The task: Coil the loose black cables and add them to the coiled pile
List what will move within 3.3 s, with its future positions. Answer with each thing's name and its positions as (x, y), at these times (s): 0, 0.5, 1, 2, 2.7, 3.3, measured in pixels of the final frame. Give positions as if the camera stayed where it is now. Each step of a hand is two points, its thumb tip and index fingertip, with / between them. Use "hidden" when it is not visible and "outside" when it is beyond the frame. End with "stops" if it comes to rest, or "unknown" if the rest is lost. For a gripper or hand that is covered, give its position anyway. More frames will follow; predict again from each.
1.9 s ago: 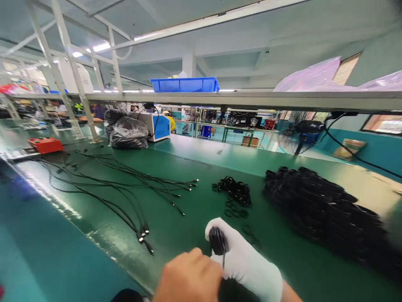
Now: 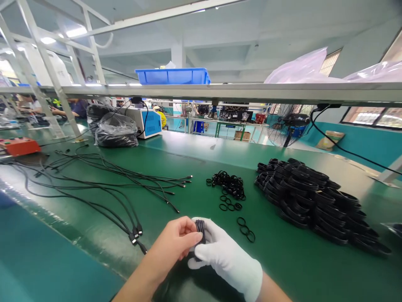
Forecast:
black cable: (200, 237) (200, 243) (198, 246) (196, 238) (198, 242) (202, 235)
left hand: (201, 232)/(195, 237) (203, 241)/(198, 247) (188, 236)/(197, 235) (185, 228)/(197, 221) (189, 224)/(200, 222) (190, 219)/(197, 210)
right hand: (194, 255)/(191, 226) (195, 257)/(192, 237) (192, 280)/(185, 242) (192, 266)/(188, 233) (197, 230)/(193, 235) (211, 231)/(189, 237)

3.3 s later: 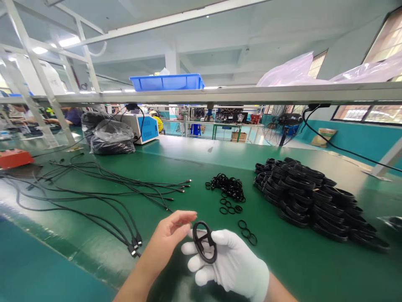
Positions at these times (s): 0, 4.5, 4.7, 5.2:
black cable: hidden (142, 190) (149, 220) (200, 234)
left hand: (191, 226)/(198, 216) (131, 181)/(140, 187) (141, 207)/(151, 211) (197, 238)/(208, 240)
right hand: (214, 238)/(191, 246) (192, 233)/(188, 233) (193, 234)/(183, 238) (216, 274)/(198, 295)

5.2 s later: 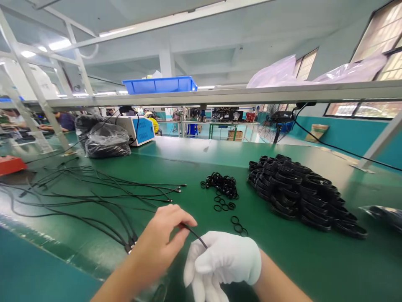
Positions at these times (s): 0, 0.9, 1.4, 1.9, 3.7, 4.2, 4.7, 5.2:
black cable: (190, 230) (202, 253) (202, 249) (202, 244) (218, 236) (212, 245) (217, 231) (217, 241)
left hand: (188, 234)/(198, 235) (200, 249)/(201, 256) (197, 249)/(200, 253) (202, 238)/(203, 247) unknown
right hand: (203, 264)/(187, 285) (203, 275)/(188, 299) (187, 265)/(188, 260) (197, 240)/(183, 287) (229, 196)/(219, 195) (213, 262)/(185, 253) (214, 220)/(203, 214) (225, 240)/(209, 233)

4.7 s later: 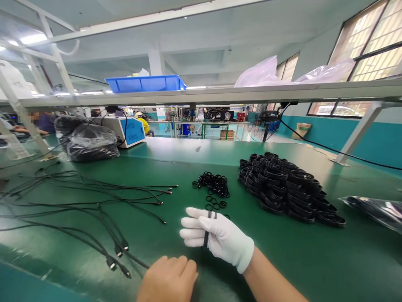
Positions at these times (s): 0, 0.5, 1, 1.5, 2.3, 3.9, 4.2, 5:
black cable: (207, 232) (207, 243) (199, 252) (199, 251) (190, 272) (204, 261) (203, 264) (191, 261)
left hand: (187, 264)/(186, 277) (178, 238)/(183, 247) (186, 259)/(185, 262) (177, 240)/(183, 246) (180, 258)/(177, 253) unknown
right hand: (203, 221)/(192, 216) (212, 242)/(198, 236) (189, 253)/(176, 251) (200, 247)/(187, 242) (182, 271)/(167, 275) (197, 279)/(183, 279) (193, 292)/(178, 291) outside/(173, 239)

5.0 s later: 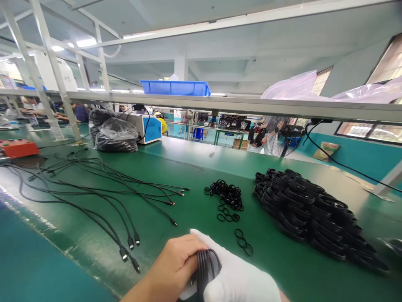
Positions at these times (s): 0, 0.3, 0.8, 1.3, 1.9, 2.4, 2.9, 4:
black cable: (207, 268) (207, 256) (205, 258) (204, 261) (207, 258) hidden hidden (209, 250)
black rubber band: (247, 249) (247, 249) (247, 249) (247, 249) (247, 249) (247, 249) (225, 230) (196, 253)
left hand: (203, 253)/(215, 266) (199, 251)/(209, 256) (201, 253)/(202, 248) (194, 254)/(202, 254) (200, 251)/(210, 241) (233, 257)/(237, 251) (233, 239)/(229, 238) (189, 257)/(189, 266)
right hand: outside/(187, 242) (193, 297)/(187, 263) (194, 292)/(189, 284) outside/(193, 291) (194, 284)/(196, 283) unknown

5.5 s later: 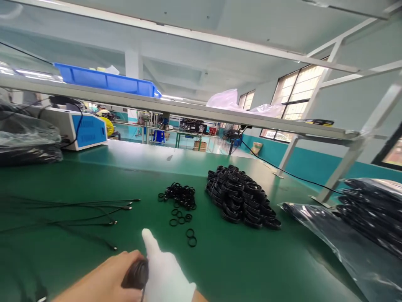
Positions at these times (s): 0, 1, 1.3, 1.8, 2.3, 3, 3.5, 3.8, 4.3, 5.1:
black cable: (136, 275) (159, 262) (159, 260) (146, 276) (149, 255) (136, 278) (134, 283) (132, 280) (137, 274) (140, 272)
black rubber band: hidden (154, 266) hidden hidden hidden hidden hidden hidden (141, 269) hidden
left hand: (134, 288)/(145, 277) (145, 269)/(145, 265) (152, 261)/(143, 255) (138, 257)/(157, 248) (130, 258)/(143, 236) (135, 257)/(147, 253) (129, 261)/(144, 256) (128, 260)/(142, 254) (128, 259)/(141, 243) (144, 260)/(136, 271)
right hand: outside/(148, 234) (151, 301)/(147, 261) (148, 296)/(143, 255) (163, 238)/(128, 271) (137, 280)/(140, 256) (149, 267)/(145, 275) (150, 270)/(146, 280) (152, 256)/(150, 258) (146, 258)/(123, 278) (141, 255)/(127, 273)

